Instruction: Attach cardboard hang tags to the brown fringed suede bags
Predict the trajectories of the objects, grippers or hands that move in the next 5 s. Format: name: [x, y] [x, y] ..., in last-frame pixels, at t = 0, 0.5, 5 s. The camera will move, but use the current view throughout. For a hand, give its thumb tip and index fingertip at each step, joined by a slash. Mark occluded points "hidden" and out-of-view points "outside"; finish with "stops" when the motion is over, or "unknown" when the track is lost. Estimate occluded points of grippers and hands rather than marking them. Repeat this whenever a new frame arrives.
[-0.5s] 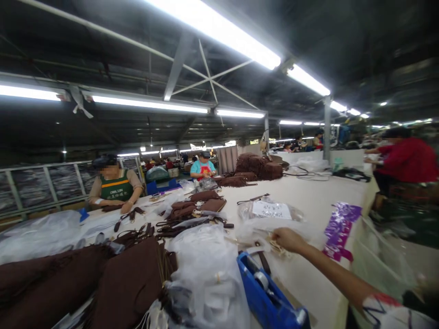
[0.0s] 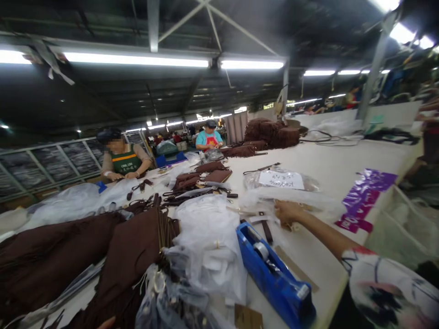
right hand: [274, 213]/[276, 211] [282, 197]/[282, 197] unknown

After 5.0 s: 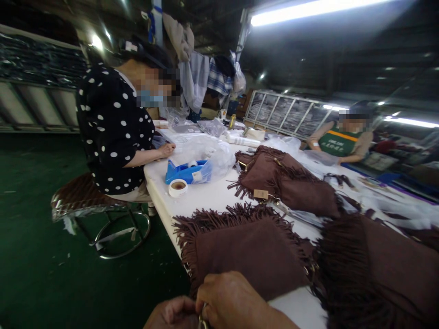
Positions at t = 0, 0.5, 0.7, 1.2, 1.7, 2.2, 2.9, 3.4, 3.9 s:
right hand: [207, 312]/[201, 315] [210, 305]/[204, 305] [206, 298]/[205, 302] [207, 283]/[204, 289] [212, 302]/[202, 275] [201, 328]/[201, 325] [204, 311]/[202, 310] [199, 304]/[194, 302] [193, 312]/[193, 310]

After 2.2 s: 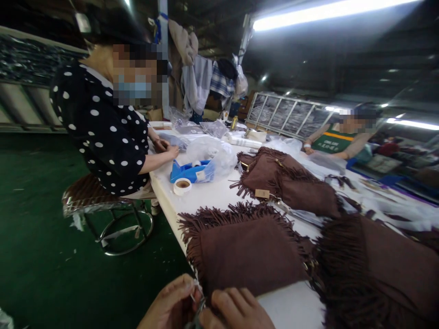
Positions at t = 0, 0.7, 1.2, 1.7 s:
left hand: [195, 285]/[194, 300] [183, 283]/[186, 287] [185, 289]/[191, 284] [189, 287]/[191, 303]
right hand: [207, 313]/[206, 311] [208, 301]/[206, 300] [204, 294]/[199, 292] [199, 301]/[198, 300]

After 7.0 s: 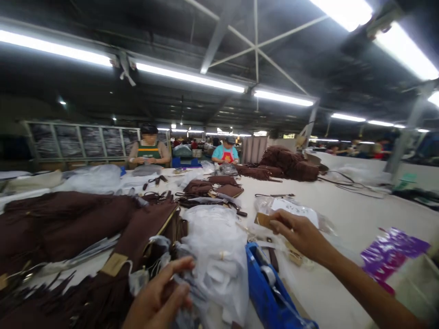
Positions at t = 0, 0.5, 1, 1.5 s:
cardboard hang tag with string: [265, 220] [106, 271] outside hidden
left hand: [187, 282]/[189, 262] outside/[103, 314] unknown
right hand: [273, 222]/[270, 224] [100, 277]/[107, 283] outside unknown

